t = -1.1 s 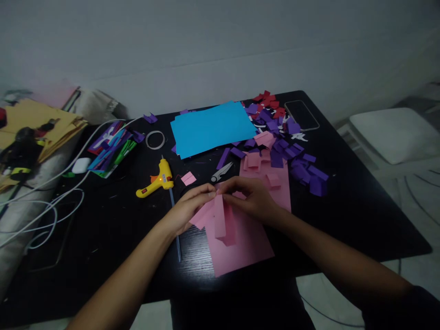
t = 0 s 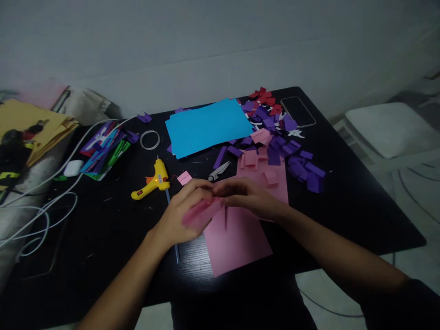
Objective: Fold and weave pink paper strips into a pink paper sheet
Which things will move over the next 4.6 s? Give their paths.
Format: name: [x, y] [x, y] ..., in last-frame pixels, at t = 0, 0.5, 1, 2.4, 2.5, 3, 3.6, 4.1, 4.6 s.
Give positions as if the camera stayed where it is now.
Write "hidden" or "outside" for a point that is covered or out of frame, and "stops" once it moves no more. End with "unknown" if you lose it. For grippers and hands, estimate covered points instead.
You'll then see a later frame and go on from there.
folded pink paper strips: [207, 210] [213, 217] [216, 208] [226, 218] [228, 217] [228, 214] [226, 212] stops

